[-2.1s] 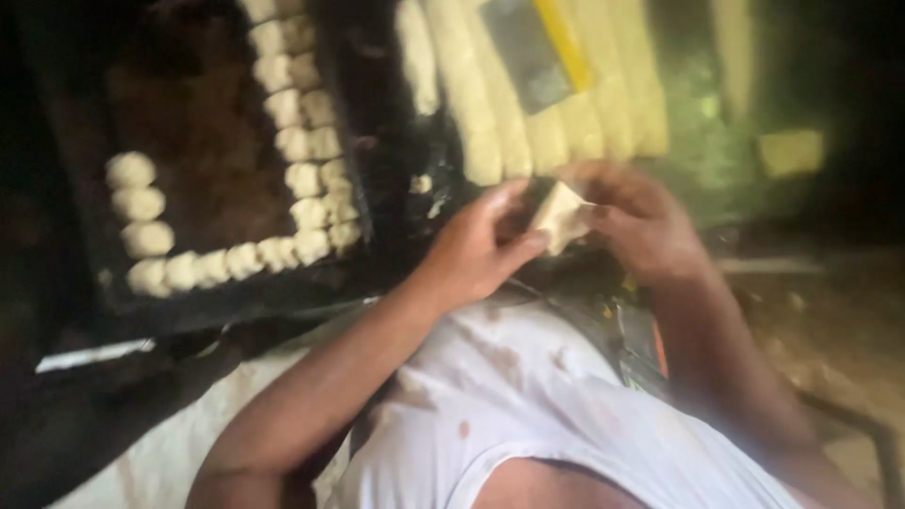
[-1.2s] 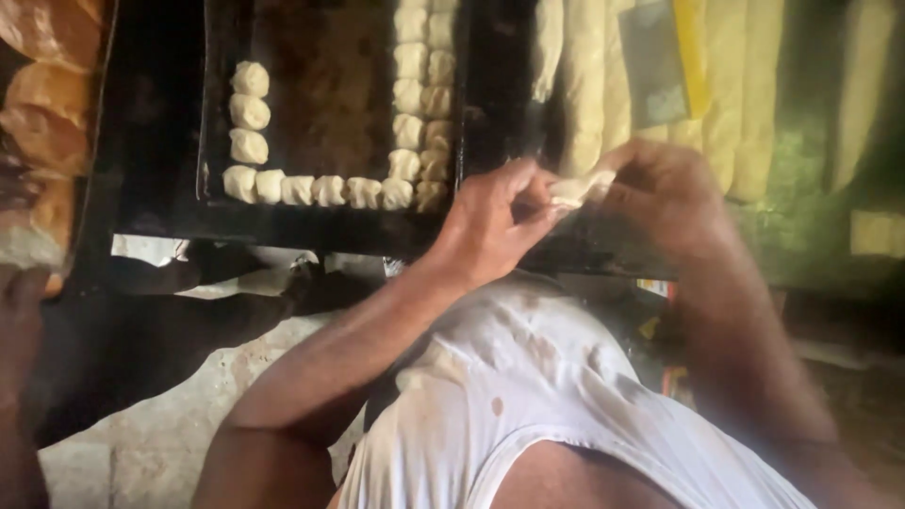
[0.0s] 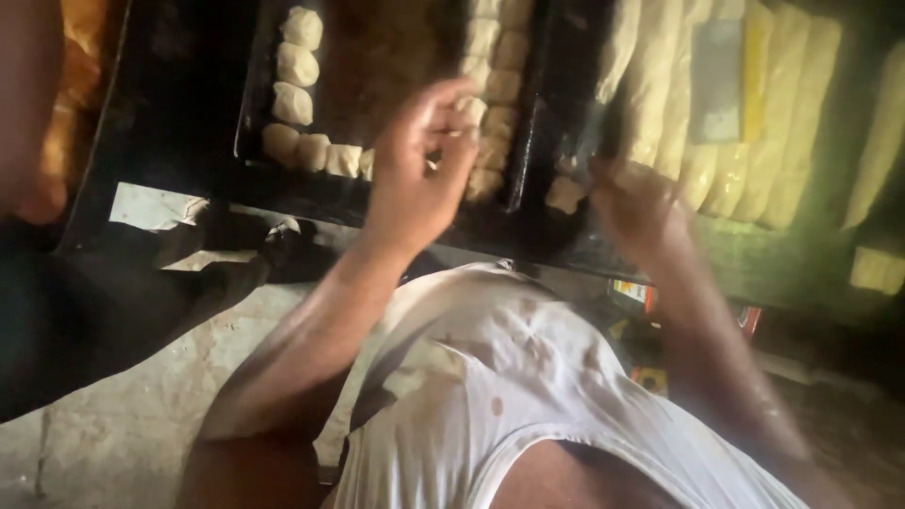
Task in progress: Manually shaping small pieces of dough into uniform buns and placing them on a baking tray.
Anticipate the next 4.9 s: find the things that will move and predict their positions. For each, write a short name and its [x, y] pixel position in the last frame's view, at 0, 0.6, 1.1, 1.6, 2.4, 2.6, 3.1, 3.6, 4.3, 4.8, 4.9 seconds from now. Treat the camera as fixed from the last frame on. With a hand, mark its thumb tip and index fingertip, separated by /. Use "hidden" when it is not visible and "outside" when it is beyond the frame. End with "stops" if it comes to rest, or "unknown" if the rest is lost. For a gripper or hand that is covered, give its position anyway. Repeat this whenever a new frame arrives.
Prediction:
small dough piece: [878, 270] [878, 270] [878, 270] [841, 285] [747, 234] [573, 179] [441, 138] [514, 169] [556, 176] [546, 178] [539, 172]
left hand: [478, 139]/[474, 87] [425, 155]/[421, 128] [446, 152]/[457, 122] [580, 202]/[596, 180] [584, 223]/[588, 198] [540, 185]/[547, 165] [477, 155]/[468, 119] [530, 190]/[528, 153] [540, 181]/[535, 168] [555, 197]/[563, 167] [548, 184]/[558, 163]
right hand: [590, 187]/[592, 185] outside [682, 115]/[685, 86] [801, 288]/[815, 267] [710, 233]/[729, 232] [577, 199]/[588, 184] [600, 112]/[597, 121] [541, 162]/[546, 135] [563, 168]/[567, 148] [563, 181]/[574, 177] [553, 208]/[558, 193]

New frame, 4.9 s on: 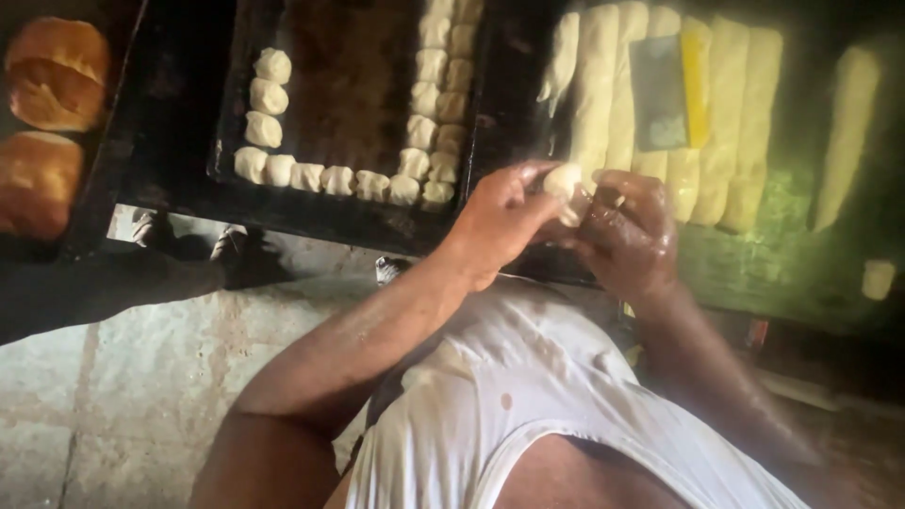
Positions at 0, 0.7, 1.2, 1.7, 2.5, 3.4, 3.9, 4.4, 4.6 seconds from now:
small dough piece: [564, 188] [515, 168] [505, 182] [454, 174] hidden [301, 137] stops
long dough strip: [755, 130] [755, 130] [755, 130] [755, 130] [755, 130] [755, 130] [748, 172] [729, 203] [700, 223]
long dough strip: [723, 123] [723, 123] [723, 123] [723, 123] [723, 123] [723, 123] [723, 123] [708, 125] [703, 126]
left hand: [573, 198]/[580, 177] [523, 170]/[526, 153] [519, 193]/[508, 168] [452, 156]/[449, 129] [435, 177]/[439, 171] [587, 215]/[592, 196] [640, 252]/[653, 216] [678, 213]/[715, 160] [701, 196]/[696, 170]
right hand: [580, 221]/[583, 205] [562, 230]/[572, 176] [537, 179]/[534, 163] [535, 161]/[517, 146] [705, 257]/[704, 242] [714, 152]/[704, 135] [771, 99]/[759, 90] [808, 203]/[805, 190] [770, 230]/[766, 213]

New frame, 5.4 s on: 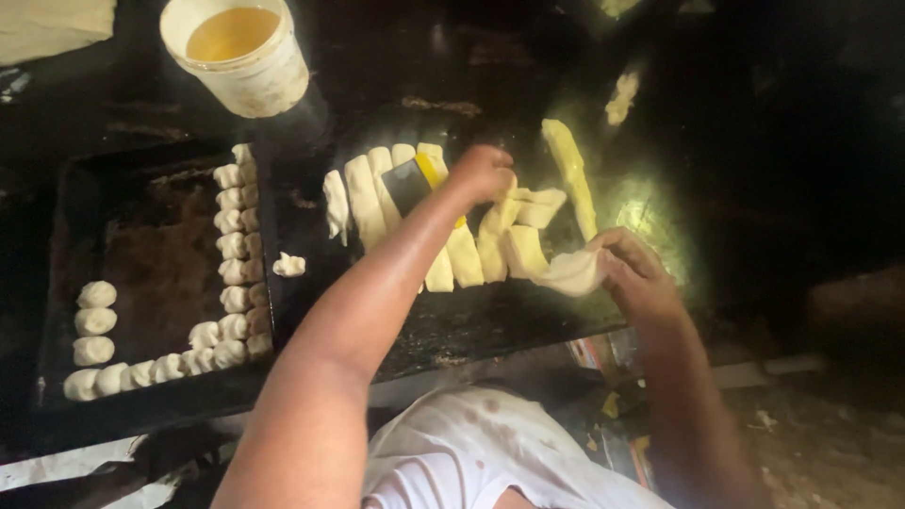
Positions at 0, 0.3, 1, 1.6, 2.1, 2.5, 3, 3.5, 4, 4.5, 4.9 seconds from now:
dough scraper with yellow handle: [416, 185] [416, 185] [416, 185] [416, 185] [416, 185] [416, 185] [416, 185] [416, 185] [416, 185] [579, 180] [658, 291]
long dough strip: [554, 269] [556, 268] [582, 276] [591, 273] [594, 275] [606, 284] [617, 281] [647, 275] [648, 258] [637, 277] hidden
long dough strip: [509, 212] [513, 207] [650, 204] stops
left hand: [499, 167]/[506, 156] [522, 219]/[515, 173] [541, 301]/[541, 290] [561, 291]/[553, 303] [552, 287]/[541, 290] [546, 310]/[539, 290] [553, 304]/[547, 289] [558, 305]/[550, 296] [551, 293]/[552, 276] [541, 297]/[538, 271] [552, 297]/[548, 292]
right hand: [598, 253]/[589, 253] [604, 255]/[595, 256] [695, 259]/[696, 249] [629, 279]/[635, 257] [611, 280]/[613, 255] [593, 302]/[595, 277] [577, 318]/[577, 295] [569, 337]/[570, 312] [572, 287]/[568, 271] [572, 176]/[601, 140] [620, 279]/[647, 268]

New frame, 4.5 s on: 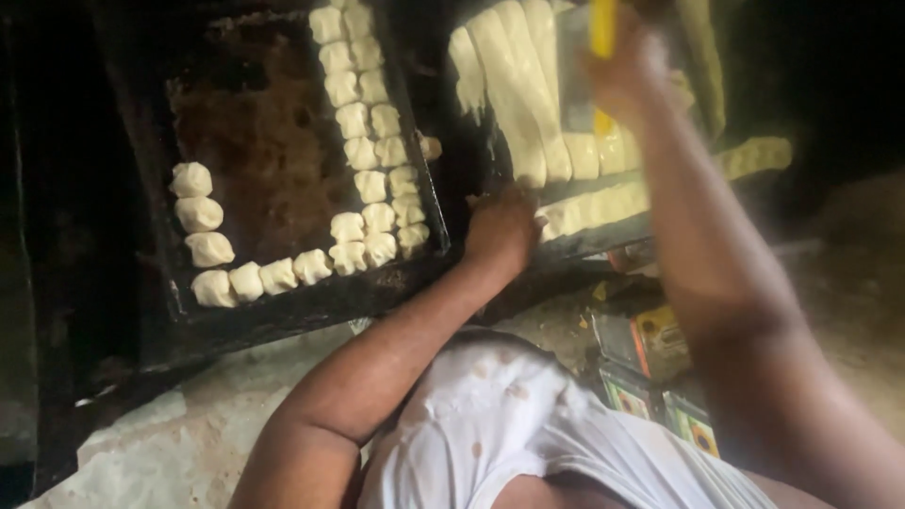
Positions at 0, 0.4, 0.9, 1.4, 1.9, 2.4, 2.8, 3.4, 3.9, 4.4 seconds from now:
dough scraper with yellow handle: [588, 68] [683, 209] [793, 173] [864, 175] outside [571, 145] stops
small dough piece: hidden [567, 230] [567, 230] [567, 230] [546, 253] [559, 247] [459, 234] [459, 232] [507, 223] [523, 225]
left hand: [532, 214]/[531, 184] [543, 215]/[539, 209] [560, 224]/[551, 218] [565, 229]/[560, 227] [557, 256]/[539, 239] [554, 254]/[535, 235] [479, 252]/[457, 236] [464, 257]/[446, 229] [515, 245]/[520, 238] [506, 255]/[503, 255]
right hand: [581, 63]/[623, 12] [624, 195]/[656, 182] [728, 171]/[734, 169] [812, 157]/[829, 164] [881, 50]/[869, 35] [583, 239]/[566, 224] [523, 221]/[508, 214] [561, 250]/[551, 235] [522, 218]/[519, 205] [524, 214]/[512, 201]

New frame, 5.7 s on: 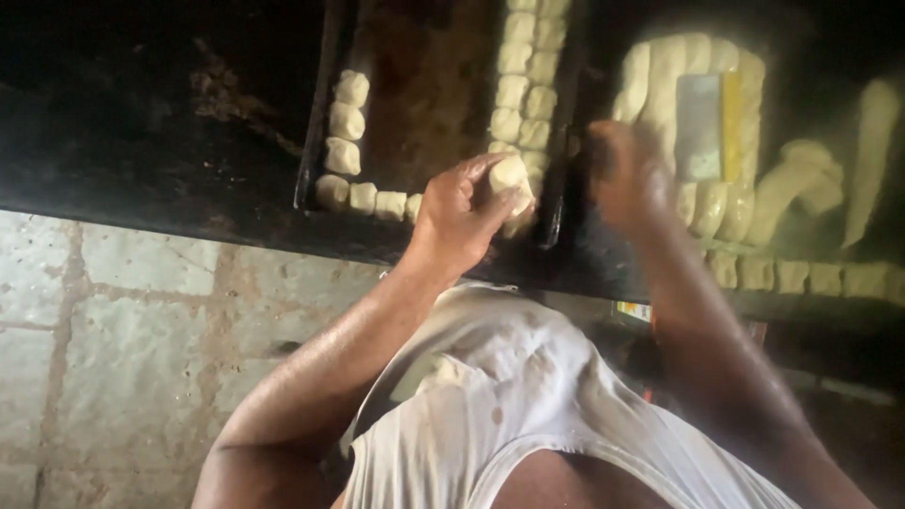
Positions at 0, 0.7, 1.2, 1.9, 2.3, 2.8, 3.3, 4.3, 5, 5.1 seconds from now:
small dough piece: [511, 181] [518, 163] [500, 187] [465, 222] [466, 160] [481, 153] [461, 145] [411, 126] stops
small dough piece: hidden hidden hidden hidden hidden hidden [645, 274] [584, 214] [626, 206] [629, 211]
left hand: [520, 193]/[521, 162] [525, 165]/[523, 151] [512, 191]/[516, 183] [450, 177]/[420, 123] [449, 150]/[462, 128] [474, 145]/[471, 144] [519, 175]/[504, 135] [586, 238]/[581, 221] [606, 229]/[593, 212] [608, 228]/[595, 194]
right hand: [598, 151]/[599, 131] [535, 235]/[536, 225] [527, 219]/[524, 196] [507, 218]/[497, 201] [573, 131]/[556, 117] [706, 224]/[697, 218] [642, 276]/[659, 262] [583, 206]/[587, 187] [618, 211]/[615, 188] [619, 210]/[623, 189]

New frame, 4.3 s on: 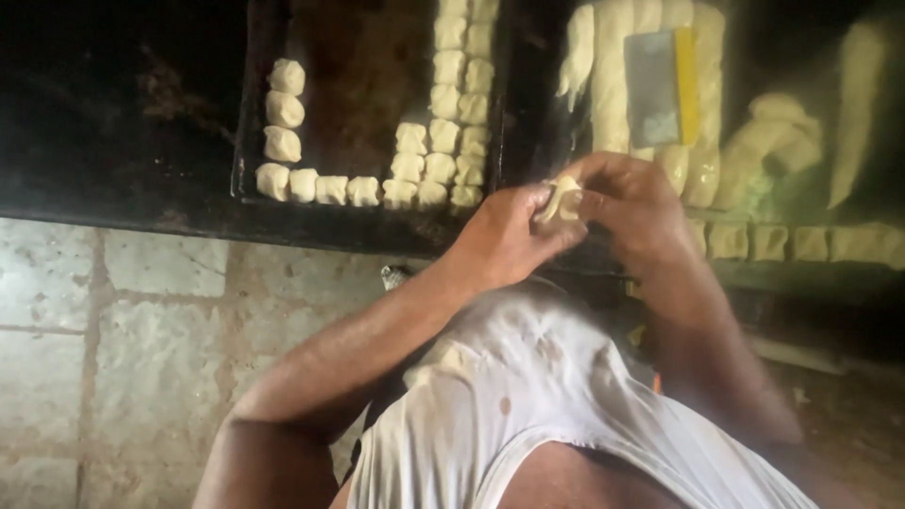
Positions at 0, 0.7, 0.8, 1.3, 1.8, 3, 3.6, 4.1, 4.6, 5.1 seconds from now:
small dough piece: [561, 202] [603, 191] [606, 196] [550, 185] [462, 171] [405, 96] [384, 82] stops
small dough piece: [693, 242] [693, 242] [693, 242] [693, 242] [693, 242] [693, 242] [527, 186] [520, 152] [553, 150] [573, 183]
left hand: [571, 226]/[567, 210] [589, 216]/[576, 199] [591, 215]/[577, 181] [560, 196]/[563, 179] [466, 177]/[442, 117] [396, 93]/[403, 105] [536, 213]/[535, 190] [525, 167]/[517, 134] [554, 163]/[550, 149] [570, 215]/[573, 194]
right hand: [568, 194]/[572, 174] [605, 197]/[602, 174] [606, 197]/[610, 174] [563, 219]/[577, 205] [505, 154]/[499, 140] [748, 214]/[739, 208] [565, 206]/[559, 189] [557, 202]/[563, 198] [560, 231]/[558, 203] [586, 169]/[591, 143]

